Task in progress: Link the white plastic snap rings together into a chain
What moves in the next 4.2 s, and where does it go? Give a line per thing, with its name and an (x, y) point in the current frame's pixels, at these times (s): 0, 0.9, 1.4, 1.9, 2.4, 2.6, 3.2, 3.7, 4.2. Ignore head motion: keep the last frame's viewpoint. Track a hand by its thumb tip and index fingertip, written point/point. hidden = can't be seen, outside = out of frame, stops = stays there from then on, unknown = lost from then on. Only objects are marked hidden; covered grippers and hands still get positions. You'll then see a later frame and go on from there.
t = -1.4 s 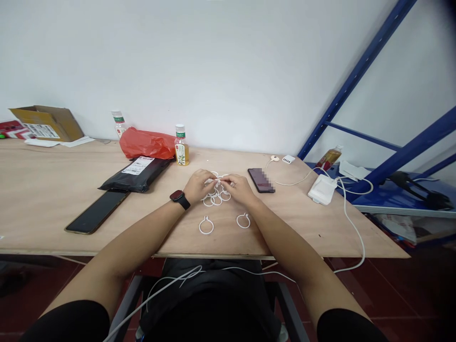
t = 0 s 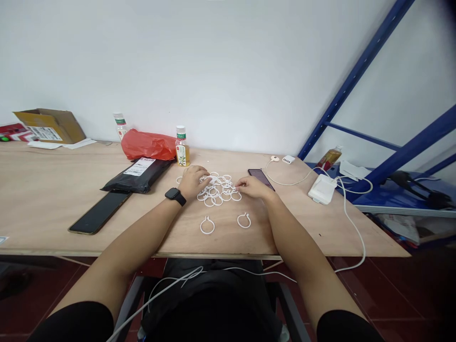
white plastic snap ring: hidden (219, 183) (218, 183) (217, 181) hidden hidden hidden (182, 181) (182, 181)
left hand: (210, 178)/(210, 176) (220, 184)/(220, 183) (220, 183)/(219, 184) (217, 181)/(218, 180) (194, 174)/(192, 175) (189, 177)/(189, 178) (206, 177)/(206, 177) (214, 184)/(215, 183) (223, 194)/(224, 189)
right hand: (237, 188)/(235, 188) (222, 183)/(219, 182) (222, 182)/(220, 182) (221, 181)/(220, 181) (228, 187)/(226, 184) (228, 187)/(225, 185) (232, 186)/(228, 187) (232, 193)/(226, 193) (225, 190)/(224, 190)

